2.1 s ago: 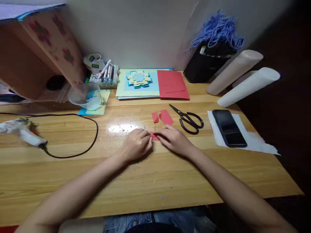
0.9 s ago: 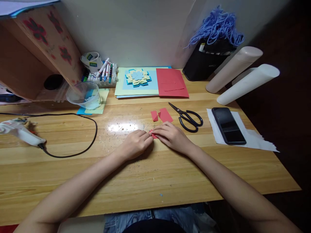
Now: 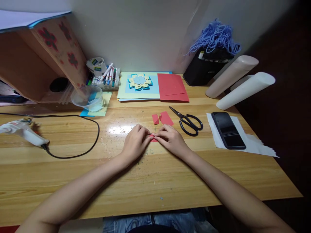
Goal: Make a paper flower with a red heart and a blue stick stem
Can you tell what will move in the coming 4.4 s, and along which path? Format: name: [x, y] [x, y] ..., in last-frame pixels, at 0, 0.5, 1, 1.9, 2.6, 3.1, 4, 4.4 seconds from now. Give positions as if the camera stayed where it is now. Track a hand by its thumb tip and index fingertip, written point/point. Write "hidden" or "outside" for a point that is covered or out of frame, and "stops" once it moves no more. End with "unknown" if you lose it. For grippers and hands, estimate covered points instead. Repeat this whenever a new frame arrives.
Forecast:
left hand: [152, 136]/[148, 135] [151, 137]/[151, 135] [153, 136]/[150, 134] [154, 139]/[152, 139] [154, 140]/[153, 140] [153, 137]/[151, 139] [152, 136]/[150, 136] [151, 136]/[153, 136]
right hand: [156, 137]/[153, 137] [156, 137]/[154, 134] [155, 136]/[154, 136] [159, 138]/[157, 139] [158, 139]/[157, 141] [158, 137]/[158, 138] [157, 136]/[160, 137] [157, 138]/[153, 139]

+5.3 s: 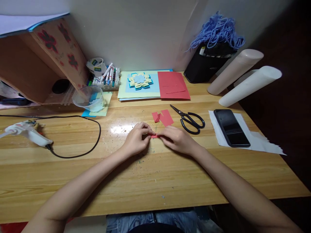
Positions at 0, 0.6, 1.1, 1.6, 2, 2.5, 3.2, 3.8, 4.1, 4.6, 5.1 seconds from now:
left hand: [150, 135]/[156, 135] [152, 135]/[155, 135] [154, 135]/[155, 135] [156, 138]/[156, 138] [155, 137]/[155, 139] [155, 136]/[154, 140] [155, 140]/[153, 142] [154, 136]/[154, 138] [154, 136]/[155, 135] [154, 136]/[155, 138] [155, 137]/[154, 139]
right hand: [162, 138]/[156, 138] [160, 134]/[156, 134] [158, 135]/[159, 134] [158, 136]/[158, 137] [157, 137]/[158, 138] [157, 138]/[158, 138] [156, 141]/[157, 142] [158, 133]/[161, 134] [157, 136]/[159, 136] stops

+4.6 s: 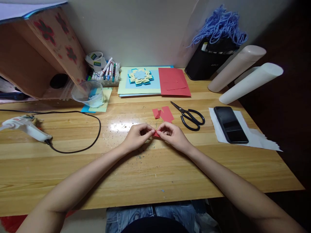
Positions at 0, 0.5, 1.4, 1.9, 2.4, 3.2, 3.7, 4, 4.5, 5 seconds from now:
small folded red paper piece: [156, 134] [157, 136] [155, 137] [156, 137] [156, 139] stops
left hand: [155, 132]/[155, 134] [156, 132]/[154, 135] [153, 133]/[152, 137] [155, 132]/[155, 135] [156, 133]/[156, 130] [156, 133]/[157, 129] [156, 135]/[156, 128] [158, 137]/[158, 129] stops
right hand: [157, 132]/[158, 133] [157, 133]/[158, 135] [155, 136]/[158, 136] [156, 136]/[159, 136] [158, 135]/[158, 137] [157, 136]/[156, 135] [156, 136]/[158, 139] [156, 137]/[159, 139] stops

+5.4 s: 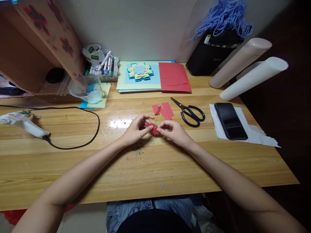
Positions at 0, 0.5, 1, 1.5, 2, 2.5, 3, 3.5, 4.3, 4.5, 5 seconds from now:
left hand: [154, 127]/[154, 119] [155, 127]/[154, 129] [157, 131]/[154, 135] [156, 130]/[153, 132] stops
right hand: [156, 129]/[158, 131] [158, 127]/[159, 130] [158, 133]/[159, 134] [157, 133]/[158, 133] [157, 133]/[157, 133] [156, 132]/[159, 132] [156, 132]/[158, 131] [157, 129]/[158, 130] [157, 128]/[160, 129] [159, 125]/[161, 125] [157, 128]/[159, 128]

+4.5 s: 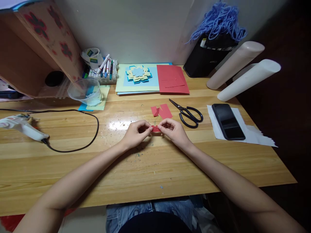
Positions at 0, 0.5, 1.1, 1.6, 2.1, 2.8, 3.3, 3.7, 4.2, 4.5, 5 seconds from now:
small folded red paper piece: [155, 129] [154, 132] [153, 137] stops
left hand: [154, 129]/[153, 131] [153, 128]/[152, 132] [153, 134]/[153, 136] stops
right hand: [157, 127]/[159, 127] [156, 130]/[158, 130] [155, 135]/[157, 135] [155, 137]/[156, 137] [155, 137]/[156, 138] [155, 134]/[155, 135] [155, 136]/[154, 137] stops

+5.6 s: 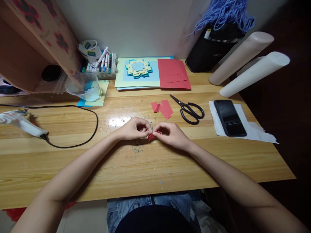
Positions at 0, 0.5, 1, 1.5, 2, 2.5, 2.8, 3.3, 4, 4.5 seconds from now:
small folded red paper piece: [152, 136] [152, 135] [153, 135] [153, 135] [156, 131] [155, 133] [155, 129] stops
left hand: [151, 134]/[151, 135] [152, 133]/[151, 134] [152, 132]/[151, 133] [151, 133]/[150, 135] [154, 131]/[152, 131] [153, 133]/[151, 134] [152, 127]/[150, 129] [155, 128]/[155, 131] stops
right hand: [155, 134]/[154, 135] [155, 132]/[155, 134] [156, 132]/[155, 133] [155, 134]/[154, 134] [156, 130]/[157, 131] [155, 132]/[156, 133] [157, 127]/[156, 128] [158, 126]/[158, 126] [160, 130]/[153, 127] [158, 125]/[158, 126]

